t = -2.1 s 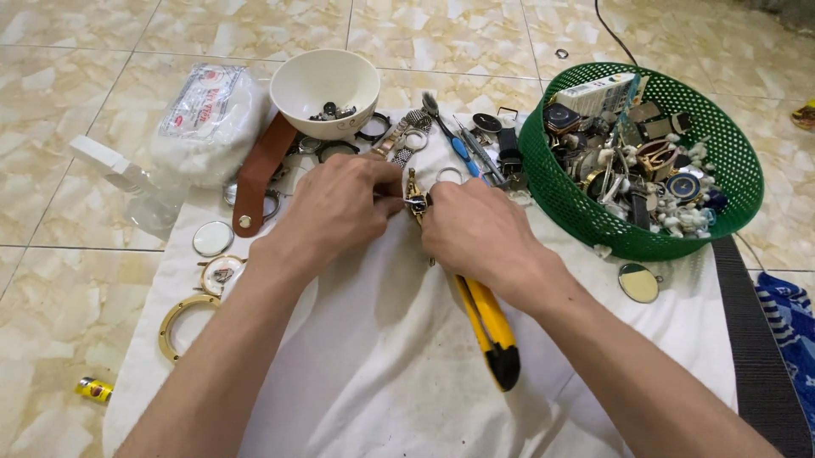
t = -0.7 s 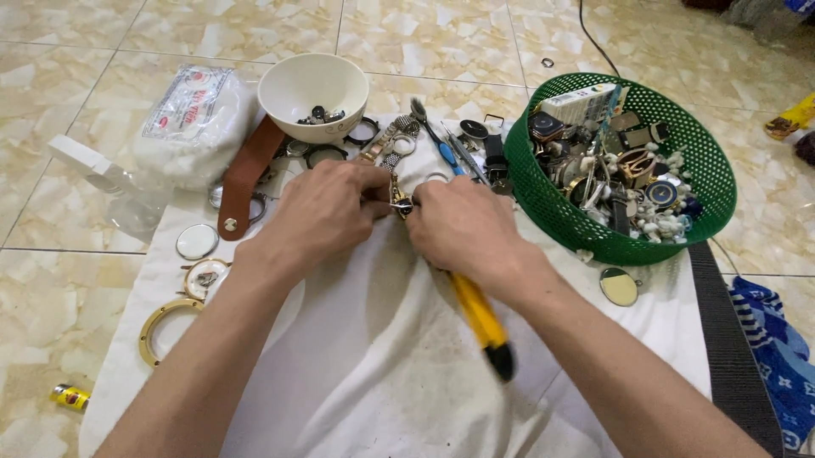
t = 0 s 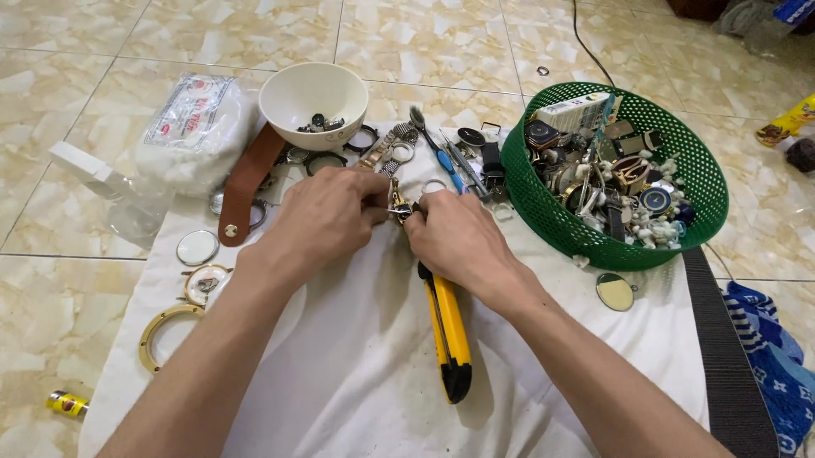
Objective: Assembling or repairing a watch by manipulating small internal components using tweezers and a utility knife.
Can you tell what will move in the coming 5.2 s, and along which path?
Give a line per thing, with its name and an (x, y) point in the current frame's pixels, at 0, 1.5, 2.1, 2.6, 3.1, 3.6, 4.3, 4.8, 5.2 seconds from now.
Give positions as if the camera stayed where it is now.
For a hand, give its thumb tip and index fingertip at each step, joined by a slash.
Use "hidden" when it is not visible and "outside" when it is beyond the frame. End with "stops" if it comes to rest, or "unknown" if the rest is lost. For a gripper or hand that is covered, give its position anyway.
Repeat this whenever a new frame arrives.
yellow utility knife: (443, 314) (529, 292) stops
pink tweezers: hidden (480, 211) (478, 198) (469, 210) (487, 174) (478, 183) (468, 179) stops
left hand: (381, 213)/(376, 224) (383, 212)/(384, 216) (383, 212)/(383, 212) (381, 213)/(383, 209) (383, 213)/(384, 211) (382, 211)/(385, 207) (383, 212)/(384, 209) (383, 211)/(385, 188) (391, 200)/(393, 195)
right hand: (417, 220)/(420, 227) (492, 204)/(501, 211) (495, 211)/(501, 213) (482, 230)/(447, 194) (484, 174)/(465, 169) (452, 202)/(445, 187) (445, 201)/(438, 188) stops

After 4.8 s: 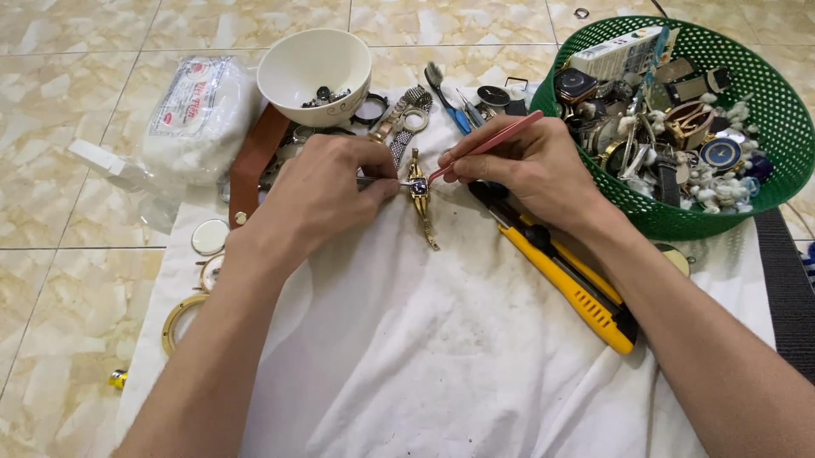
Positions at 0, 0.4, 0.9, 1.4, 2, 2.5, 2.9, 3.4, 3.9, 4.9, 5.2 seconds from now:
left hand: (390, 189)/(392, 164) (398, 176)/(400, 170) (400, 180)/(397, 173) (397, 184)/(393, 176) (395, 184)/(392, 179) (399, 184)/(394, 178) (397, 181)/(394, 185) stops

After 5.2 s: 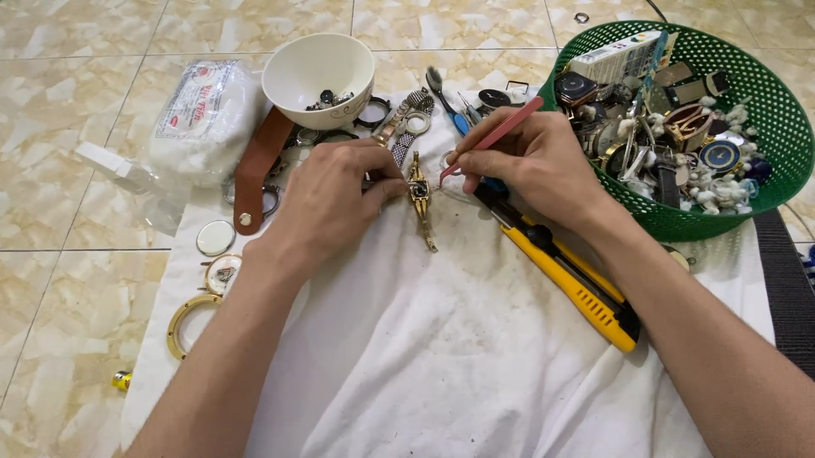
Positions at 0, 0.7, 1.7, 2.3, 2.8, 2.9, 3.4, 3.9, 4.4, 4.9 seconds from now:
pink tweezers: (492, 136) (495, 147) (439, 71) (436, 73) (498, 149) (493, 148) (493, 158) (488, 161) stops
left hand: (400, 184)/(396, 187) (404, 154)/(399, 154) (398, 182)/(380, 159) (405, 183)/(389, 157) (380, 159)/(385, 140) (388, 169)/(386, 144) (434, 204)/(405, 156) (427, 200)/(401, 164) stops
right hand: (462, 166)/(460, 151) (462, 169)/(460, 153) (416, 68)/(421, 53) (409, 66)/(421, 57) (464, 165)/(476, 142) (460, 173)/(477, 151) (459, 179)/(471, 159) (455, 186)/(465, 163) (451, 184)/(465, 163) (446, 183)/(463, 163)

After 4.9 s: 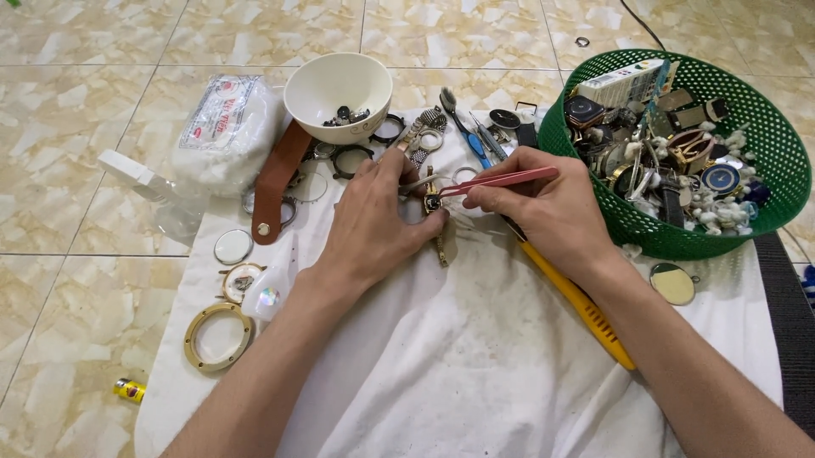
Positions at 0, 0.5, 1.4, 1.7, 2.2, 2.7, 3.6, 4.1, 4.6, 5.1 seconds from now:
pink tweezers: (498, 182) (499, 180) (502, 177) (498, 177) (513, 169) (510, 163) (507, 162) (505, 167) (515, 162) (515, 160)
left hand: (444, 215)/(415, 182) (442, 214)/(415, 182) (441, 212)/(413, 183) (441, 213)/(413, 184) (442, 212)/(412, 183) (454, 192)/(407, 169) (445, 192)/(404, 182) (434, 192)/(406, 174) (434, 197)/(407, 172) (449, 188)/(398, 180)
right hand: (460, 200)/(475, 181) (464, 195)/(478, 180) (465, 192)/(481, 178) (464, 196)/(479, 178) (481, 177)/(496, 175) (492, 164)/(504, 170) (493, 161)/(502, 167) (464, 175)/(482, 168) (494, 165)/(506, 164) (502, 160)/(512, 159)

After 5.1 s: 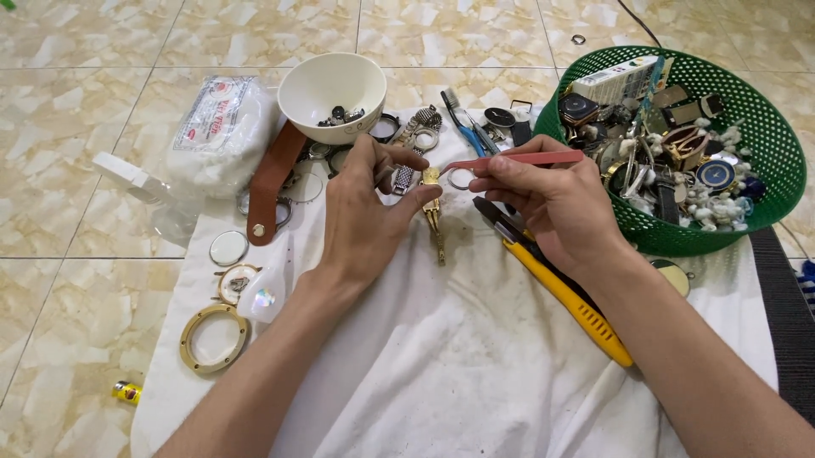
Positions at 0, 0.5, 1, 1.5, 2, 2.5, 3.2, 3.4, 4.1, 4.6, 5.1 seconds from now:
right hand: (498, 160)/(508, 159) (481, 169)/(496, 160) (479, 170)/(494, 162) (486, 170)/(496, 162) (488, 168)/(500, 162) (490, 168)/(504, 163) (477, 173)/(490, 164) stops

